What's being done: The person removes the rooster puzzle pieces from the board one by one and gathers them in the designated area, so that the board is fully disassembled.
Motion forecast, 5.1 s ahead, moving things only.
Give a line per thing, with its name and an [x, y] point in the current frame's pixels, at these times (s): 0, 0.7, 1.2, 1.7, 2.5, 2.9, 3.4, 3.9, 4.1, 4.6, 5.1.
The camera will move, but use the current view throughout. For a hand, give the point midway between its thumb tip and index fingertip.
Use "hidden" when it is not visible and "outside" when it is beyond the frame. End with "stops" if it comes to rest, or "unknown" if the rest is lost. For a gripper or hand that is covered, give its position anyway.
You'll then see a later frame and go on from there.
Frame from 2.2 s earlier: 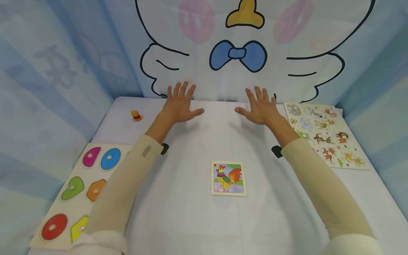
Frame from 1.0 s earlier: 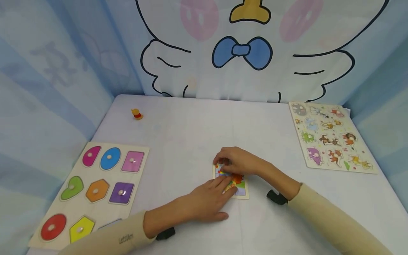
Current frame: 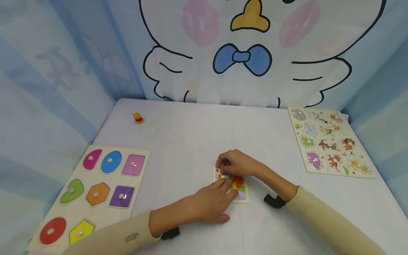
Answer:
rooster head jigsaw piece: [221, 174] [221, 174] [239, 169] [256, 173] stops
right hand: [221, 169] [223, 169] [243, 165] [260, 168] [257, 169] [257, 170] [237, 167] [228, 171] [228, 171] [229, 170] [233, 170]

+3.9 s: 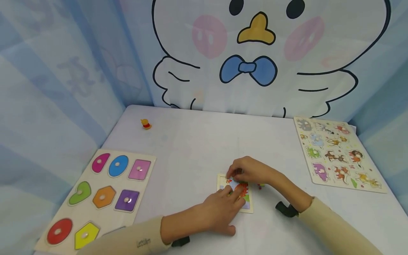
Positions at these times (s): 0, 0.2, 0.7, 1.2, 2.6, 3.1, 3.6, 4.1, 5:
blue sky jigsaw piece: [233, 182] [233, 182] [232, 182] [234, 182] [272, 183] stops
right hand: [232, 178] [233, 178] [233, 177] [237, 177] [275, 179] [275, 179] [274, 179] [267, 171] [243, 181]

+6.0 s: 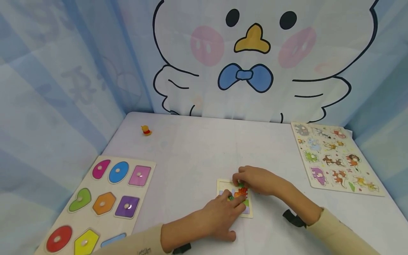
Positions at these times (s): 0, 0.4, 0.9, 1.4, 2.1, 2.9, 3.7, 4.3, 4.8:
green and red jigsaw piece: [243, 188] [242, 188] [243, 188] [243, 188] [270, 181] [283, 188] stops
right hand: [241, 185] [242, 182] [244, 185] [248, 185] [274, 177] [286, 184] stops

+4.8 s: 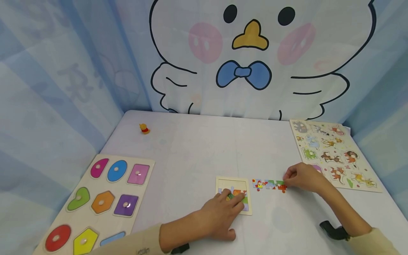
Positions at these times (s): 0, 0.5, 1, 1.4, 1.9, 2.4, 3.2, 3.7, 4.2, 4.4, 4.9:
rooster chest jigsaw piece: [221, 191] [221, 191] [221, 191] [222, 192] [222, 191] [221, 191] [222, 191] [234, 184] [258, 194] stops
right hand: [284, 182] [266, 177] [227, 189] [227, 190] [228, 189] [229, 189] [228, 190] [240, 179] [262, 191] stops

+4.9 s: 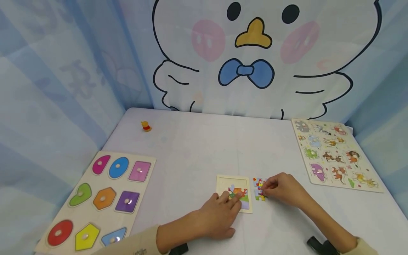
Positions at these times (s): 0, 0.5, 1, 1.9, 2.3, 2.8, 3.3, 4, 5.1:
rooster body jigsaw piece: [233, 193] [233, 193] [233, 193] [233, 193] [233, 193] [233, 193] [238, 187] [273, 198] [273, 198]
right hand: [263, 192] [263, 192] [253, 185] [238, 189] [239, 188] [241, 188] [243, 183] [276, 192] [277, 194]

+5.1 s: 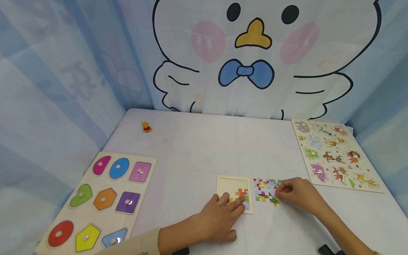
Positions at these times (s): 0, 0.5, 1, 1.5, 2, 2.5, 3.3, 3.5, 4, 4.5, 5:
orange tail jigsaw piece: [242, 193] [242, 193] [242, 194] [242, 194] [242, 194] [242, 194] [251, 186] [265, 183] [288, 200] stops
right hand: [277, 194] [270, 186] [246, 189] [247, 191] [249, 190] [249, 190] [258, 184] [271, 181] [294, 196] [291, 196] [290, 197]

